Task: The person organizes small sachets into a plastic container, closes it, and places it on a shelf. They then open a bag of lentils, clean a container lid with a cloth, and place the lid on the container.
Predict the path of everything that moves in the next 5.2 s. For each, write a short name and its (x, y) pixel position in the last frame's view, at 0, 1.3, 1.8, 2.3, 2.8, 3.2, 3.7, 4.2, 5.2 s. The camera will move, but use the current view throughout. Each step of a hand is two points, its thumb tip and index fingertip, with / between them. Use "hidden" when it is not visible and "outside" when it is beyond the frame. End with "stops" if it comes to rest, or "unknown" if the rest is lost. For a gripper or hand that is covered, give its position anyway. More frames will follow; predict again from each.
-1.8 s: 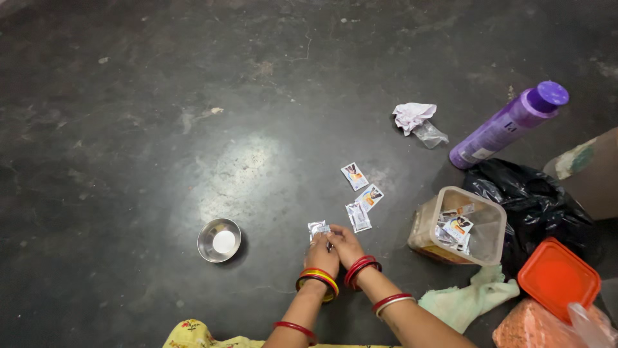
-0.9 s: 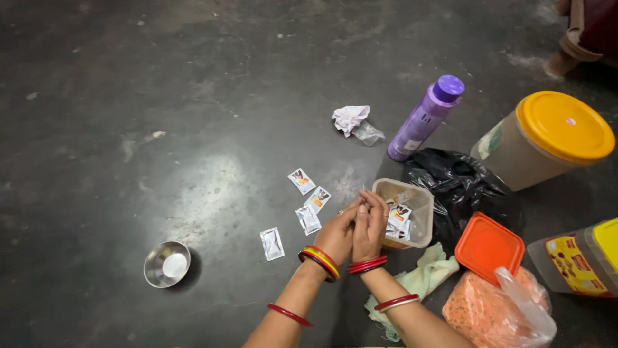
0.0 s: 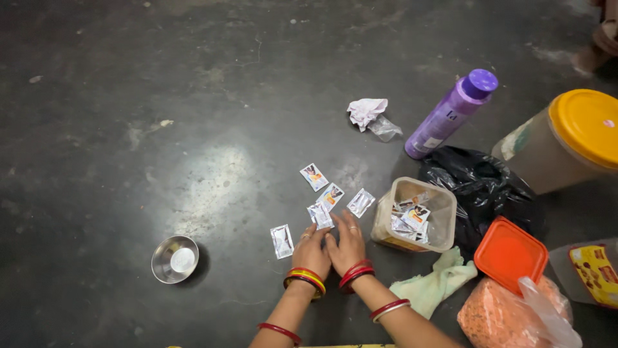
clear square plastic container: (416, 217) (416, 217) (416, 217) (416, 217) (416, 217) (416, 217) (416, 217) (414, 207) (415, 200)
small white printed sachet: (360, 202) (318, 226) (366, 175) (399, 188) (369, 187) (361, 187) (361, 187) (363, 183) hidden
small white printed sachet: (320, 216) (303, 227) stops
left hand: (327, 242)/(327, 228) (318, 243)/(315, 231) (360, 211)/(363, 184) (388, 218)/(395, 195) (385, 220)/(390, 201) (381, 219)/(387, 199) (377, 218)/(387, 204) (360, 204)/(368, 181) (410, 210)/(413, 196)
right hand: (330, 236)/(334, 214) (316, 235)/(317, 231) (370, 187)/(370, 186) (402, 196)/(410, 188) (398, 195)/(406, 188) (392, 195)/(398, 187) (411, 193)/(420, 179) (415, 189)/(421, 175) (420, 184)/(422, 171)

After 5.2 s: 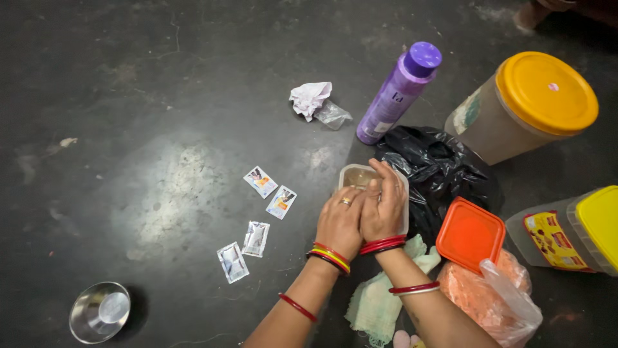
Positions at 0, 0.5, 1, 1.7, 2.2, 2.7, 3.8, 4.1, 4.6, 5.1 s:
clear square plastic container: (369, 198) (353, 199) (355, 195) (357, 194) (335, 187) (324, 188) stops
small white printed sachet: (256, 239) (256, 239) (256, 239) (256, 239) (256, 239) (256, 239) (256, 239) (256, 239) (275, 219) (300, 194)
left hand: (365, 209)/(367, 193) (293, 220)/(279, 194) (285, 206)/(283, 198) (356, 209)/(356, 198) (344, 219)/(340, 216) (269, 200)/(263, 176) (332, 210)/(334, 191) (299, 224)/(279, 198) (258, 243)/(266, 230) (291, 206)/(290, 201)
right hand: (372, 180)/(373, 164) (357, 191)/(364, 160) (360, 190)/(368, 153) (360, 172)/(362, 157) (330, 188)/(332, 159) (327, 185)/(331, 153) (328, 179)/(331, 155) (326, 176)/(328, 157) stops

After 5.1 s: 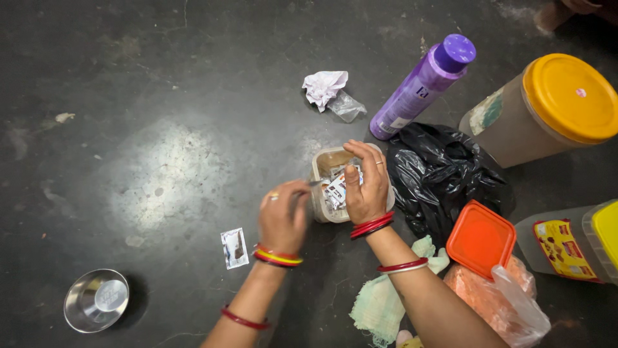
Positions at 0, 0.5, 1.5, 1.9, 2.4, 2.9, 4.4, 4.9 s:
small white printed sachet: (235, 247) (235, 247) (235, 247) (235, 247) (235, 247) (235, 247) (318, 175) hidden
left hand: (304, 196)/(304, 191) (343, 203)/(345, 198) (350, 198)/(346, 198) (352, 191)/(357, 180) (343, 191)/(342, 164) (316, 212)/(306, 184) (316, 179)/(315, 162) (348, 197)/(349, 181)
right hand: (348, 165)/(348, 147) (349, 164)/(348, 147) (356, 157)/(350, 146) (358, 156)/(350, 145) (332, 166)/(332, 153) (319, 174)/(322, 160) (337, 177)/(345, 143) (350, 164)/(356, 143)

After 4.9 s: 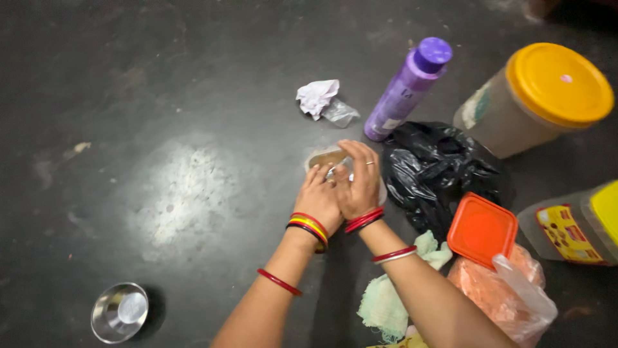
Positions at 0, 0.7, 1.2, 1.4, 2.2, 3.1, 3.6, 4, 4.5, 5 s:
clear square plastic container: (343, 176) (358, 183) (371, 184) (369, 184) (359, 183) (372, 199) (372, 199) (372, 195) (365, 193) (343, 204)
orange square lid: (482, 230) (482, 230) (483, 237) (488, 233) (403, 170) (385, 158) (359, 194) (364, 186) (358, 186) (336, 200)
left hand: (342, 196)/(343, 181) (367, 222)/(367, 202) (388, 220)/(376, 193) (388, 221)/(375, 191) (378, 215)/(370, 189) (343, 179)/(342, 165) (316, 205)/(318, 184) (328, 175)/(323, 165) (318, 171)/(322, 171) (303, 174)/(304, 174)
right hand: (337, 164)/(343, 143) (403, 192)/(416, 177) (441, 234)/(476, 207) (456, 225)/(482, 203) (376, 199)/(377, 177) (428, 153)/(423, 141) (393, 174)/(385, 163) (399, 178)/(392, 171) (386, 167)/(382, 166) (372, 185)/(364, 186)

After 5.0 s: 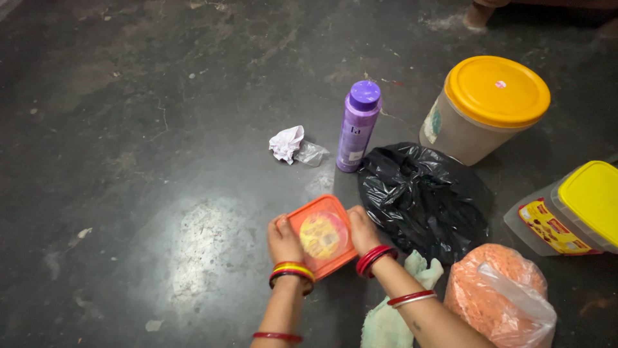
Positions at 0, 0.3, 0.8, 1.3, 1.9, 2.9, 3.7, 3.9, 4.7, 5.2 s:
clear square plastic container: (320, 241) (316, 248) (316, 250) (309, 255) (316, 258) (318, 266) stops
orange square lid: (320, 236) (317, 242) (317, 243) (310, 245) (316, 243) (313, 256) stops
left hand: (283, 218)/(286, 216) (279, 223)/(278, 227) (282, 222)/(279, 224) (282, 221)/(279, 222) (304, 225)/(296, 208) (283, 234)/(279, 244) (285, 226)/(279, 230) (292, 224)/(281, 209) (289, 210)/(290, 218) (287, 208)/(281, 218)
right hand: (355, 212)/(349, 214) (337, 203)/(342, 212) (332, 199)/(337, 205) (310, 226)/(317, 205) (310, 230)/(321, 205) (310, 216)/(315, 223) stops

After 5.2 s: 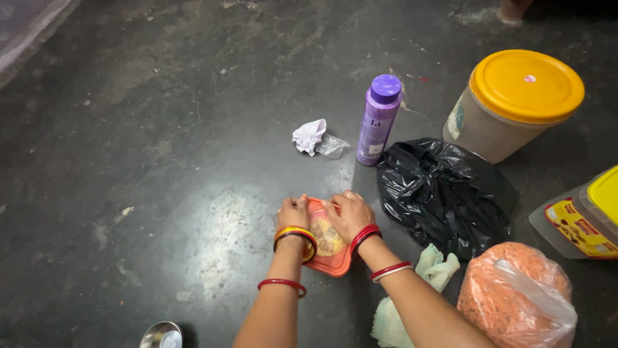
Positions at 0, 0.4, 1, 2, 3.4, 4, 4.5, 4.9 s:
clear square plastic container: (326, 241) (328, 240) (328, 241) (326, 244) (327, 240) (329, 232) (474, 217) outside
orange square lid: (325, 237) (327, 236) (327, 236) (323, 239) (326, 236) (330, 230) (472, 164) outside
left hand: (304, 193)/(299, 203) (306, 196)/(298, 208) (310, 195)/(296, 207) (337, 217)/(319, 188) (308, 206)/(305, 201) (318, 210)/(302, 214) (451, 147)/(423, 118) outside
right hand: (325, 203)/(332, 207) (331, 196)/(342, 205) (343, 190)/(348, 200) (343, 192)/(348, 200) (339, 205)/(347, 211) (341, 243)/(357, 241) (524, 163)/(524, 178) outside

